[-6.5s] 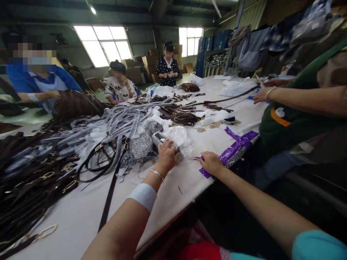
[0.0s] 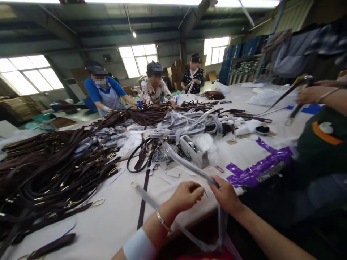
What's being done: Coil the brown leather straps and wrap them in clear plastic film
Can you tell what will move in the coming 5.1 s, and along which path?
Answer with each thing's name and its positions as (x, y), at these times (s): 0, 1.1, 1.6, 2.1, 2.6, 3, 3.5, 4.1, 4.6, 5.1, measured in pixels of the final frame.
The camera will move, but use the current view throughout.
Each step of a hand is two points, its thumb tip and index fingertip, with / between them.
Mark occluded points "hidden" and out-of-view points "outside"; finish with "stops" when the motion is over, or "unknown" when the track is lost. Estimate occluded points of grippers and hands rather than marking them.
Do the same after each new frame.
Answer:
brown leather strap in clear plastic sleeve: (209, 181) outside outside (242, 239) (233, 230) outside (211, 252) (219, 256) outside (223, 255)
left hand: (205, 191)/(205, 196) (163, 156)/(169, 163) outside outside (201, 236)/(198, 249) outside (199, 255)/(200, 258) (216, 253)/outside outside outside

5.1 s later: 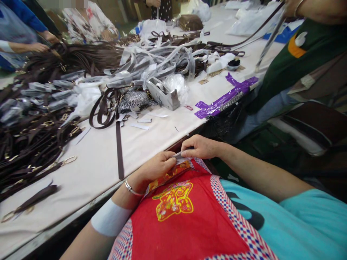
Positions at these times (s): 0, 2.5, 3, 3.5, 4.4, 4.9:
brown leather strap in clear plastic sleeve: (179, 156) hidden (164, 151) (158, 145) (144, 152) (132, 166)

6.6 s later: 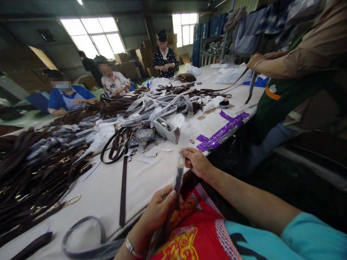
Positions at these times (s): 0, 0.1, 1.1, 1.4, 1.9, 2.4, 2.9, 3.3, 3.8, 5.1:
brown leather strap in clear plastic sleeve: (176, 188) (176, 187) (136, 200) (130, 217) (101, 238) (102, 242) (132, 218) (153, 210) (152, 222) (163, 195)
pink thread snips: (192, 142) (192, 142) (192, 142) (192, 142) (192, 142) (192, 142) hidden hidden hidden (170, 185)
left hand: (177, 192)/(182, 200) (174, 190)/(180, 191) (135, 169)/(146, 155) (126, 167)/(140, 153) (107, 162)/(121, 148) (95, 178)/(120, 165) (139, 173)/(139, 180) (157, 179)/(155, 186) (158, 180)/(156, 186) (162, 181)/(156, 170)
right hand: (181, 149)/(184, 154) (179, 150)/(182, 156) (111, 155)/(117, 153) (78, 161)/(86, 150) unknown

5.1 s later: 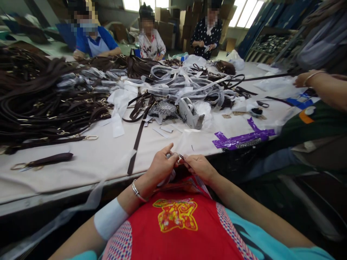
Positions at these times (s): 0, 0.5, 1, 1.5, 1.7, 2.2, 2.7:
pink thread snips: (185, 161) (184, 161) (184, 163) (185, 167) (185, 167) (196, 142) (198, 144)
left hand: (179, 155)/(173, 143) (181, 160)/(176, 144) (183, 166)/(187, 155) (185, 172)/(186, 167) (185, 174)/(186, 169) (185, 163)/(181, 160) (190, 161)/(187, 158)
right hand: (183, 155)/(182, 167) (182, 158)/(184, 168) (183, 161)/(188, 172) (185, 165)/(190, 175) (184, 167)/(184, 176) (196, 141)/(196, 146) (189, 149)/(186, 154)

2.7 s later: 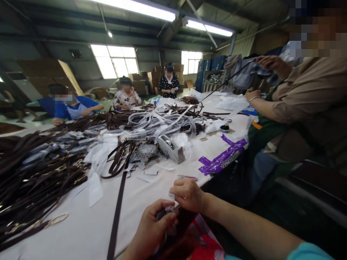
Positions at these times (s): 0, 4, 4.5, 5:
brown leather strap in clear plastic sleeve: (169, 218) hidden hidden (152, 209)
right hand: (175, 193)/(174, 199) (166, 139)/(167, 139) unknown

